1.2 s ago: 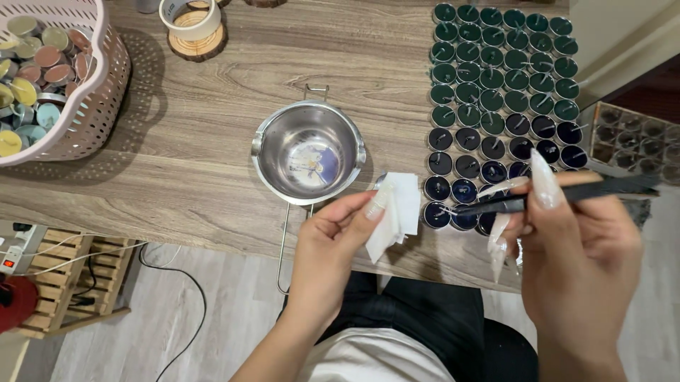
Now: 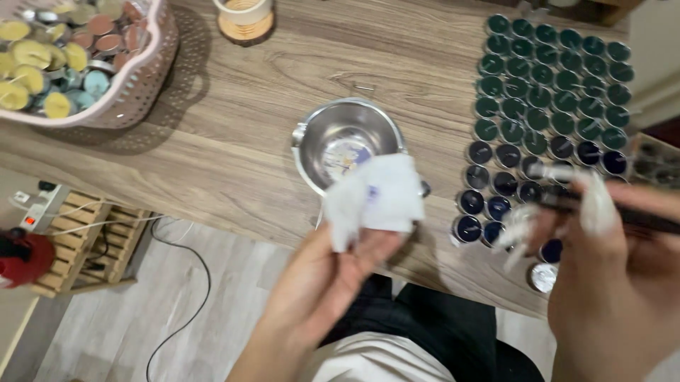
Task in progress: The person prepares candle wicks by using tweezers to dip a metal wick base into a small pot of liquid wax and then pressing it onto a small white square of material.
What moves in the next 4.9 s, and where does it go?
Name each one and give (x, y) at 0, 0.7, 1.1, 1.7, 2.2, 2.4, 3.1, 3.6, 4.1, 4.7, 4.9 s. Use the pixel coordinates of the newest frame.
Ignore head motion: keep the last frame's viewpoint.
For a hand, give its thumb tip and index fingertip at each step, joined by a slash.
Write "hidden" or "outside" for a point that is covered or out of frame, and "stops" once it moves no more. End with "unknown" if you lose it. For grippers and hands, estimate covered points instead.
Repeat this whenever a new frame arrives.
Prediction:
black tweezers: (611, 210) (338, 140) (352, 130) (346, 131) (374, 122) (370, 124) (375, 128) (379, 131) (396, 127) (434, 227) (433, 230)
folded white tissue: (374, 198) (218, 200) (227, 193) (229, 196) (269, 186) (288, 184) (294, 184) (308, 189) (303, 187) (323, 199) (330, 199)
wax-coated wick string: hidden hidden hidden hidden (312, 190) (300, 193) (306, 195) (316, 200) (314, 193) (333, 210) (339, 212)
small round metal wick base: (373, 192) (220, 193) (227, 187) (230, 190) (268, 183) (286, 181) (294, 183) (307, 185) (302, 183) (322, 195) (329, 195)
left hand: (344, 214)/(375, 203) (197, 210)/(225, 191) (198, 206)/(235, 190) (202, 208)/(239, 192) (212, 198)/(267, 177) (239, 195)/(290, 183) (263, 197)/(304, 180) (281, 200)/(313, 182) (260, 188)/(314, 185) (274, 192)/(332, 200) (281, 193)/(338, 204)
right hand: (579, 202)/(580, 188) (332, 148)/(334, 144) (344, 143)/(351, 140) (331, 138)/(347, 143) (370, 129)/(365, 145) (360, 127)/(361, 146) (363, 133)/(371, 153) (370, 136)/(375, 154) (385, 132)/(382, 147) (445, 255)/(433, 227) (448, 281)/(427, 247)

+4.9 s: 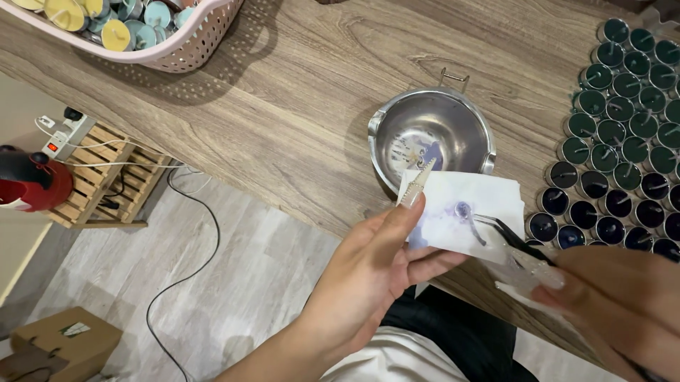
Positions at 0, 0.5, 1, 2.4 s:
black tweezers: (542, 258) (564, 248) (592, 230) (597, 241)
folded white tissue: (463, 213) (469, 217) (476, 219) (482, 217)
wax-coated wick string: (475, 231) (486, 217) (512, 213) (503, 211)
small round metal wick base: (463, 209) (468, 211) (476, 212) (480, 212)
left hand: (410, 196)/(463, 217) (417, 200)/(469, 213) (428, 205)/(480, 218) (440, 215)/(483, 228)
right hand: (553, 319)/(532, 275) (590, 264)/(593, 245) (619, 222)/(616, 225) (592, 231)/(587, 224)

